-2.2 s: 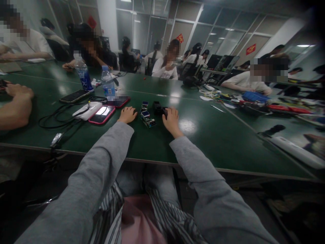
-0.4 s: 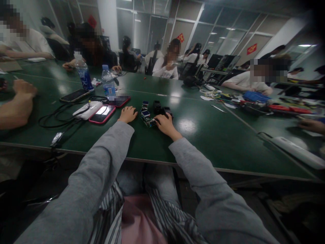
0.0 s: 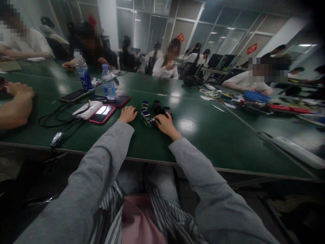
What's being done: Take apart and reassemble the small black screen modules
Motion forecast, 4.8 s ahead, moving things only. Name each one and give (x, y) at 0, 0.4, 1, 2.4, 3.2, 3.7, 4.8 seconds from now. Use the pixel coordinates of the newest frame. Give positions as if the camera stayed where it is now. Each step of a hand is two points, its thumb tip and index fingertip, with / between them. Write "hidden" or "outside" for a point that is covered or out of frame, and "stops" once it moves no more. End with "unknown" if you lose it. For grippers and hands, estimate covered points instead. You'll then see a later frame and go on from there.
screen module with exposed circuit boards: (148, 119) (148, 119) (148, 119) (148, 119) (154, 115) (157, 114) (158, 115)
right hand: (156, 121)/(153, 119) (156, 120)/(153, 119) (157, 121)/(153, 119) (150, 116)/(150, 114) (155, 118)/(156, 114) (158, 118)/(160, 114) (166, 113)/(168, 111)

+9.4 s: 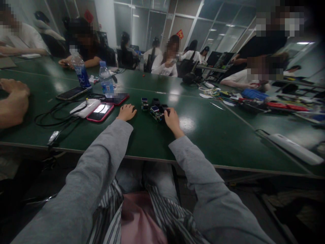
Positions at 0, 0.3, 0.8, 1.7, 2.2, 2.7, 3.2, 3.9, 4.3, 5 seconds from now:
screen module with exposed circuit boards: (156, 113) (156, 113) (156, 113) (156, 113) (156, 113) (156, 113) (156, 113) (156, 113) (156, 113) (149, 116)
right hand: (166, 112)/(166, 109) (166, 112)/(167, 109) (166, 112)/(167, 109) (165, 112)/(167, 109) (165, 112)/(166, 110) (165, 112)/(167, 109) (165, 111)/(166, 109) (159, 112)/(165, 109) (156, 112)/(158, 107) (161, 114)/(161, 110)

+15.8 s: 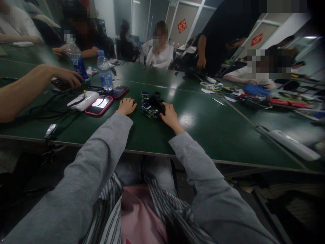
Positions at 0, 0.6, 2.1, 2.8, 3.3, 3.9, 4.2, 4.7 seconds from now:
black cased screen module: (159, 106) (160, 105) (172, 105) stops
right hand: (161, 114)/(162, 103) (162, 110)/(164, 101) (174, 106)/(175, 103) (173, 105)/(175, 104) (176, 105)/(175, 105) (175, 107)/(176, 105) (173, 108)/(175, 105) (172, 109)/(174, 105)

